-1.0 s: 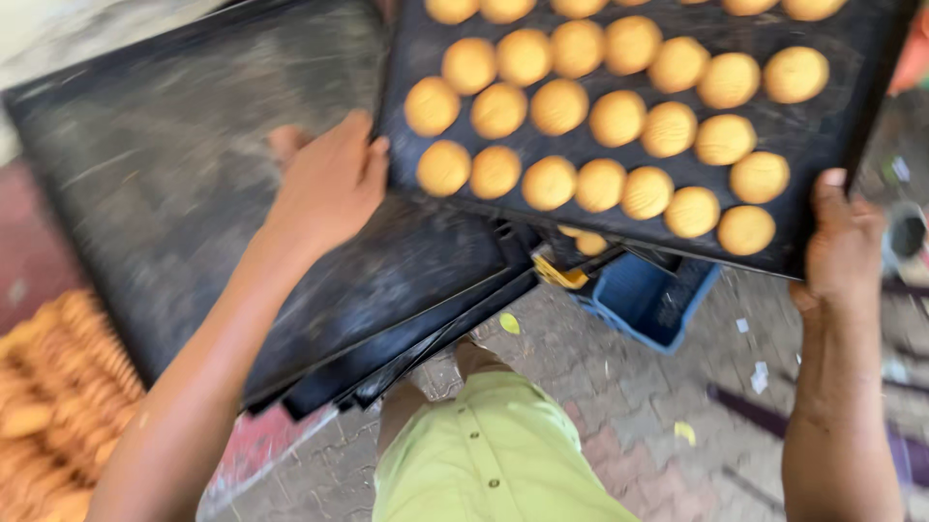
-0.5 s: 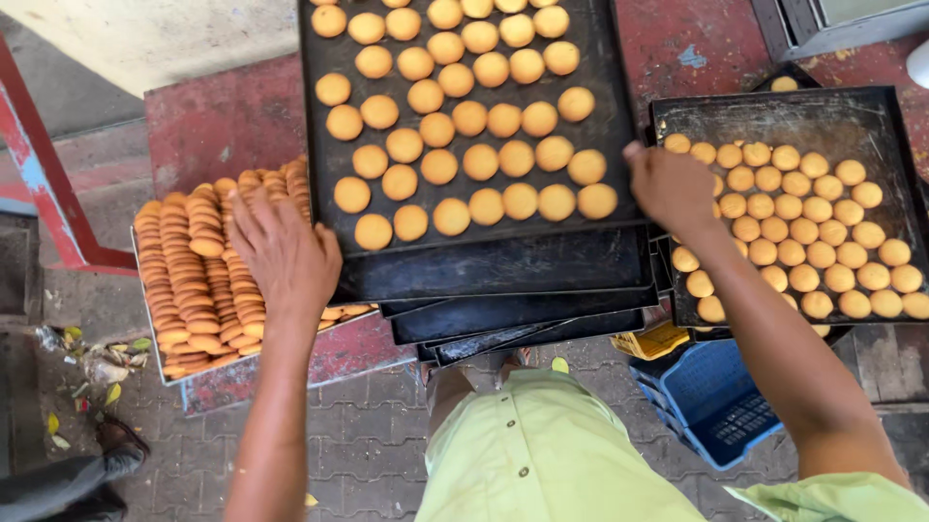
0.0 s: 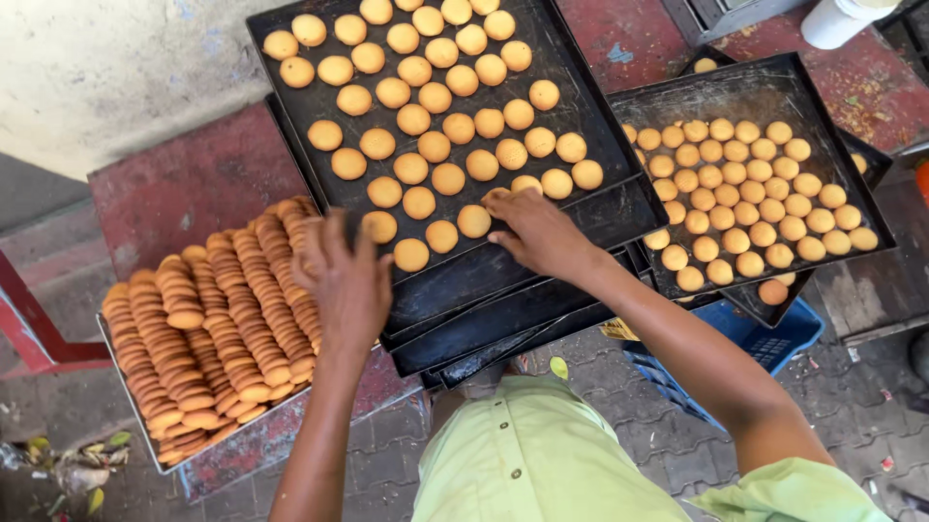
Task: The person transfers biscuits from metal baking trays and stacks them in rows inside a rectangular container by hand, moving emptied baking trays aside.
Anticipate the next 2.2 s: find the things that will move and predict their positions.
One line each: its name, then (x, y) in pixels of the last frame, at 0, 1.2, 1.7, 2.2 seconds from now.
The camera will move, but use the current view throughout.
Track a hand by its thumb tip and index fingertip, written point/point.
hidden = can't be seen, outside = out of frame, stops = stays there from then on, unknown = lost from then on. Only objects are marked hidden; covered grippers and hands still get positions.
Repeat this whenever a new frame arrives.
small stack of round biscuits: hidden (433, 190) (258, 376) (132, 368)
left hand: (386, 258)/(362, 220) (385, 256)/(360, 231) (217, 363)/(227, 346) (11, 452)/(25, 421)
right hand: (491, 240)/(486, 204) (427, 216)/(431, 173) (257, 412)/(230, 349) (142, 395)/(100, 349)

